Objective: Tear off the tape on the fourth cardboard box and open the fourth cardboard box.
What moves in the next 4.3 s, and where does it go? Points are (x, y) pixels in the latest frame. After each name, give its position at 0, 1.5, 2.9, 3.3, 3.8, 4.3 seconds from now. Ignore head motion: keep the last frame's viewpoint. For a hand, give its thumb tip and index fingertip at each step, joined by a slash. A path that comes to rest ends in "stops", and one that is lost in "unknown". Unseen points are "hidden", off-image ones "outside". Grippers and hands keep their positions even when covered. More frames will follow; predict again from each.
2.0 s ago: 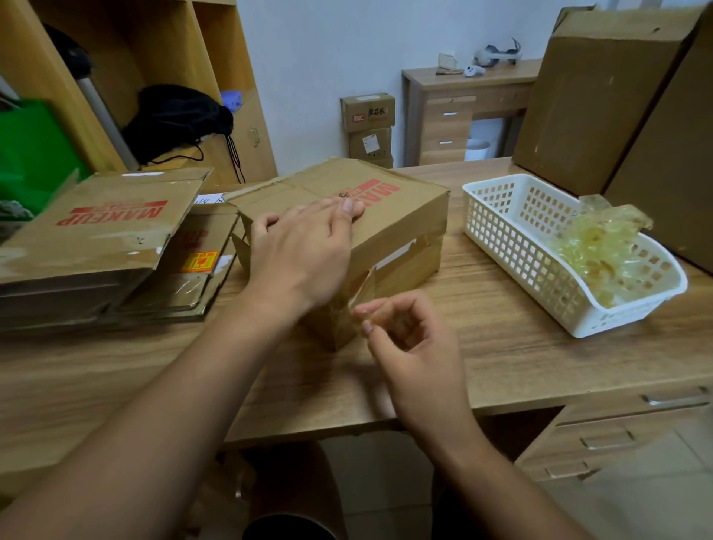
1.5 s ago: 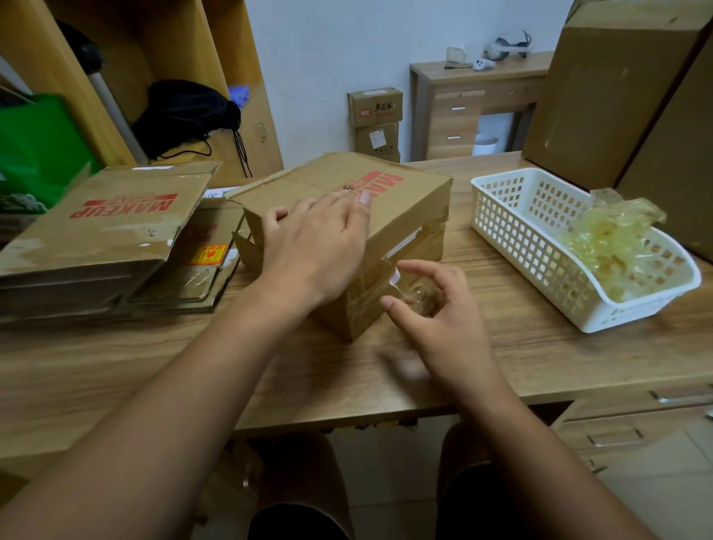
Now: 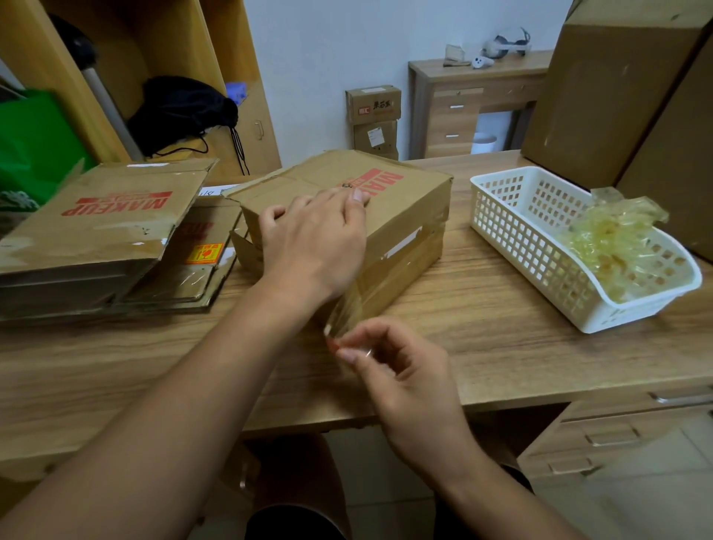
cardboard box with red MAKEUP print: (351, 232) (345, 231) (342, 231) (335, 231) (328, 231) (320, 233)
clear tape strip with red mark: (340, 328) (392, 264) (364, 282) (388, 271) (392, 305) (401, 300)
left hand: (351, 185)/(366, 190) (354, 186)/(364, 192) (365, 255)/(357, 195) (363, 255)/(360, 194) (405, 239)/(373, 189) (380, 241)/(365, 202)
right hand: (342, 350)/(341, 343) (400, 271)/(395, 251) (377, 287)/(374, 268) (389, 280)/(391, 247) (396, 316)/(399, 299) (412, 307)/(432, 277)

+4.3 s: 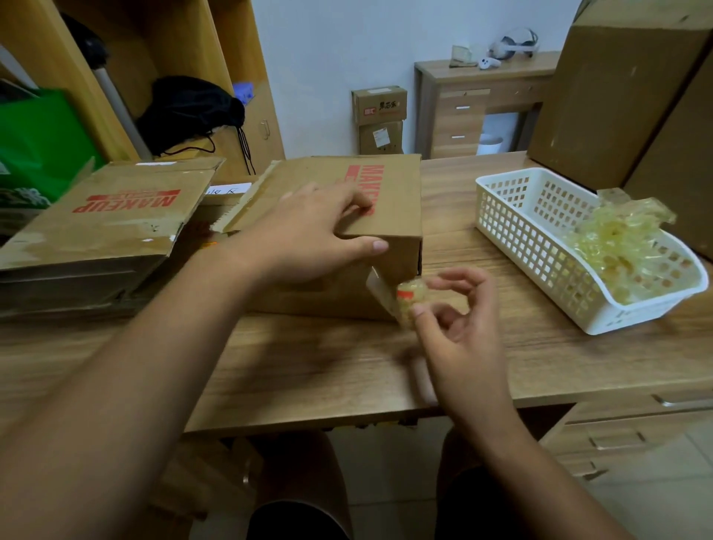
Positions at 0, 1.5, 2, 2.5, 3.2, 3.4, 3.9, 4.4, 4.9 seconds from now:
cardboard box with red MAKEUP print: (325, 232) (341, 230) (342, 230) (334, 233) (329, 233) (331, 232) (329, 233) (381, 237) (370, 230)
clear tape strip with red mark: (405, 298) (339, 314) (391, 281) (458, 244) (623, 219) (617, 235) (606, 242) (606, 235) (606, 226)
left hand: (385, 240)/(370, 201) (405, 222)/(385, 193) (393, 226)/(380, 195) (376, 233)/(370, 198) (376, 235)/(370, 198) (372, 238)/(370, 199) (368, 241)/(371, 203) (312, 253)/(351, 220) (293, 229)/(314, 208)
right hand: (416, 305)/(437, 276) (363, 345)/(337, 327) (421, 285)/(401, 257) (458, 281)/(463, 230) (596, 234)/(611, 200) (596, 241)/(603, 214) (594, 239)/(590, 219) (599, 214)/(584, 187) (460, 261)/(466, 210)

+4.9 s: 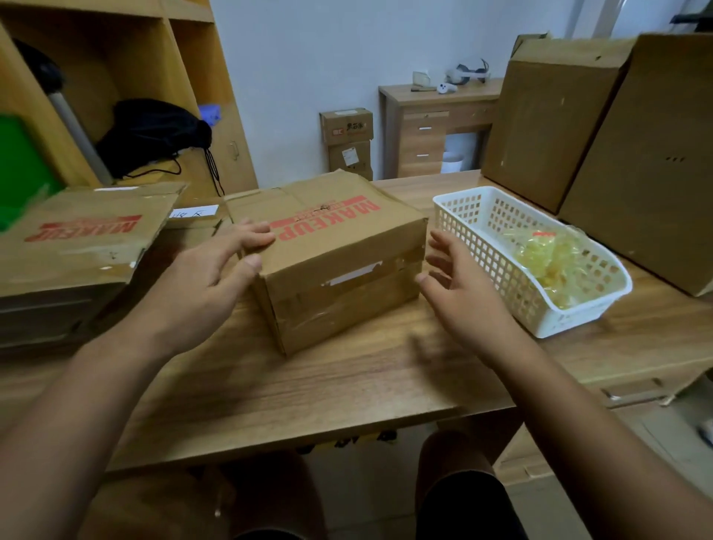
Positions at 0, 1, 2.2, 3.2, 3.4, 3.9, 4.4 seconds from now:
cardboard box with red MAKEUP print: (331, 251) (330, 246) (333, 243) (318, 243) (318, 242) (313, 244) (315, 248)
left hand: (255, 253)/(276, 232) (271, 277)/(274, 233) (262, 291)/(248, 280) (247, 273)/(243, 286) (247, 274)/(238, 284) (241, 277)/(248, 270) (239, 280)/(226, 284)
right hand: (418, 276)/(421, 229) (413, 265)/(419, 258) (419, 262)/(422, 262) (405, 276)/(402, 244) (405, 280)/(404, 242) (406, 283)/(399, 255) (408, 275)/(406, 272)

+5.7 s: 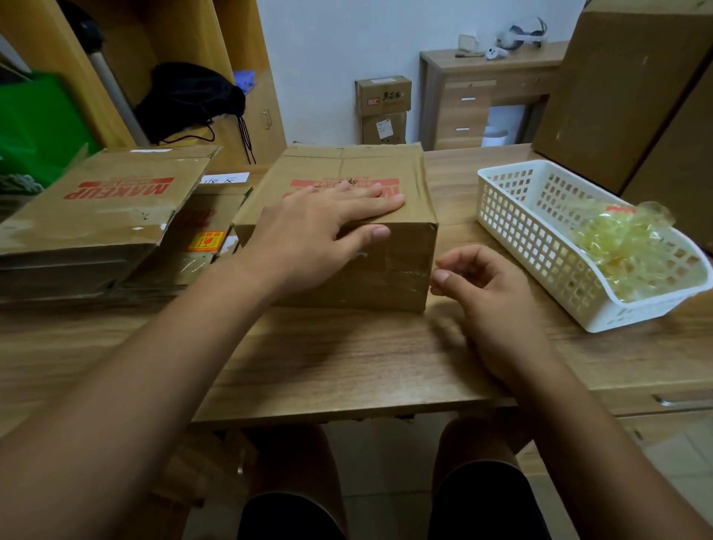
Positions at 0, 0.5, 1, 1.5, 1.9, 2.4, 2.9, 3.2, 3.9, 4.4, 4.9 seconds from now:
cardboard box with red MAKEUP print: (340, 225) (348, 227) (363, 222) (362, 223) (358, 222) (359, 223) (354, 225) (353, 224) (354, 222) (343, 221) (339, 218)
small brownish tape piece: hidden hidden (405, 276) (405, 289) (406, 283) (407, 280) (414, 279) (420, 280) (415, 280) (470, 246) (616, 212)
left hand: (391, 220)/(404, 188) (367, 234)/(392, 206) (346, 231)/(383, 210) (345, 231)/(379, 208) (346, 232)/(377, 209) (367, 235)/(380, 211) (365, 232)/(377, 213) (365, 230)/(377, 209) (400, 251)/(370, 222) (394, 252)/(361, 218) (397, 247)/(365, 218)
right hand: (436, 274)/(437, 266) (437, 280)/(436, 235) (389, 298)/(400, 278) (407, 286)/(407, 290) (409, 291)/(412, 294) (404, 282)/(406, 294) (426, 289)/(429, 299) (432, 285)/(432, 295) (436, 281)/(434, 291) (491, 248)/(487, 235) (641, 232)/(620, 222)

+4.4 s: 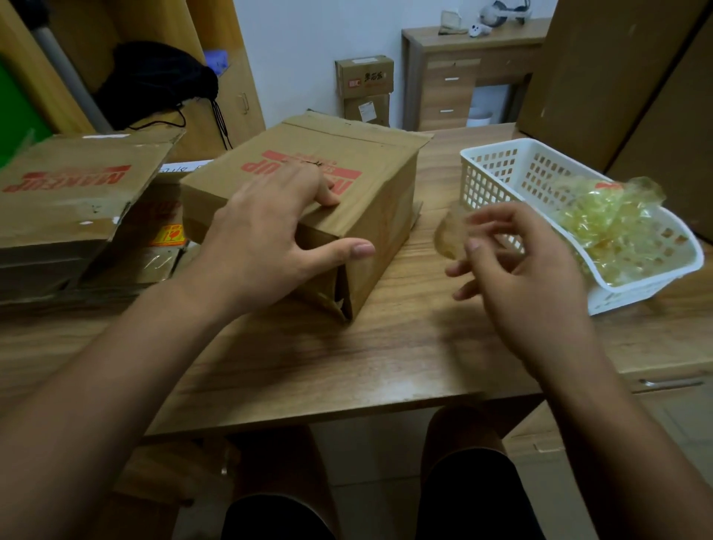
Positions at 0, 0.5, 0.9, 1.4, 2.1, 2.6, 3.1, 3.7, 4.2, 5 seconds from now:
cardboard box with red MAKEUP print: (312, 208) (308, 205) (309, 203) (294, 210) (303, 207) (294, 209) (301, 211) (303, 210) (302, 215) (317, 218)
small brownish tape piece: (452, 232) (605, 190) stops
left hand: (368, 241)/(334, 204) (371, 235)/(338, 204) (355, 251)/(343, 198) (388, 210)/(360, 182) (373, 235)/(374, 167) (360, 181)/(364, 156) (364, 188)/(364, 159) (375, 185)/(364, 166) (347, 199)/(350, 169) (271, 281)/(250, 193)
right hand: (474, 233)/(470, 219) (631, 211)/(609, 201) (619, 217)/(610, 198) (396, 298)/(386, 270) (385, 283)/(383, 277) (385, 303)/(381, 295) (366, 294)/(366, 299) (357, 271)/(354, 279) (373, 312)/(364, 300) (393, 292)/(388, 299)

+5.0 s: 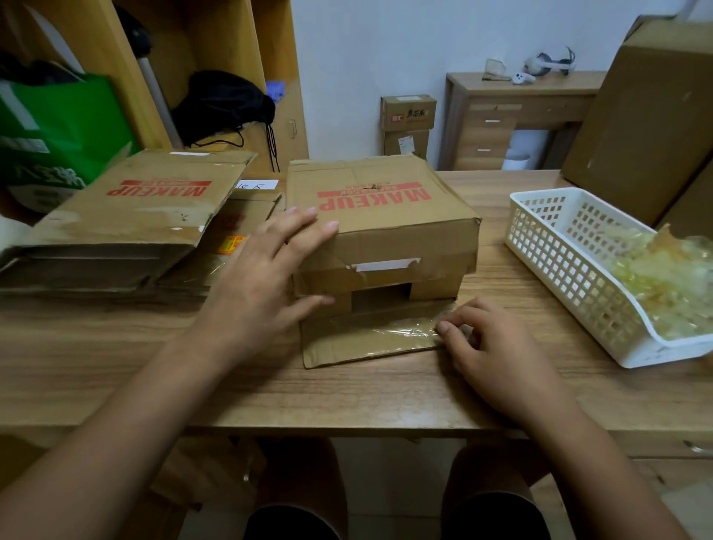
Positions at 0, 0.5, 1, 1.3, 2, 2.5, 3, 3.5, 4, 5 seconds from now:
cardboard box with red MAKEUP print: (379, 245) (380, 246) (385, 241) (382, 247) (383, 238) (387, 241) (396, 244) (383, 253) (350, 253) (372, 302)
left hand: (331, 298)/(325, 218) (315, 202)/(309, 200) (329, 194)/(320, 218) (326, 193)/(314, 238) (342, 204)/(330, 252) (349, 233)/(353, 211) (338, 235)/(344, 209) (297, 242)/(317, 217) (272, 230)/(270, 204) (315, 304)/(306, 261)
right hand: (441, 321)/(434, 327) (450, 316)/(443, 321) (360, 299)/(372, 251) (354, 311)/(334, 291) (382, 294)/(369, 256) (418, 296)/(413, 241) (526, 274)/(512, 243) (499, 192)/(471, 178) (437, 229)/(418, 210) (391, 334)/(382, 294)

